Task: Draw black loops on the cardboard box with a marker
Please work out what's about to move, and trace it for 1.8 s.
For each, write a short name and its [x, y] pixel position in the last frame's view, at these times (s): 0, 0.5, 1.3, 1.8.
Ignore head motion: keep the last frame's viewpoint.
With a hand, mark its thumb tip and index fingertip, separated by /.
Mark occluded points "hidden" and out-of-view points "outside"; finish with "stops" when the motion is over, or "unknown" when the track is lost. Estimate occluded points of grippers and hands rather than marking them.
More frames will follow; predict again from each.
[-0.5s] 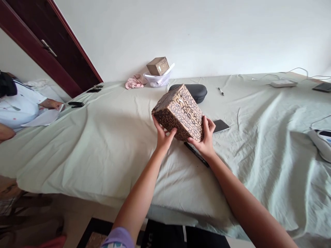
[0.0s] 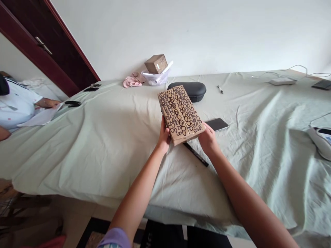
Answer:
cardboard box with black loops: [180, 115] [180, 114] [185, 114] [187, 114]
right hand: [201, 125]/[194, 121] [199, 126]/[185, 125] [206, 124]/[197, 123] [208, 124]/[199, 122]

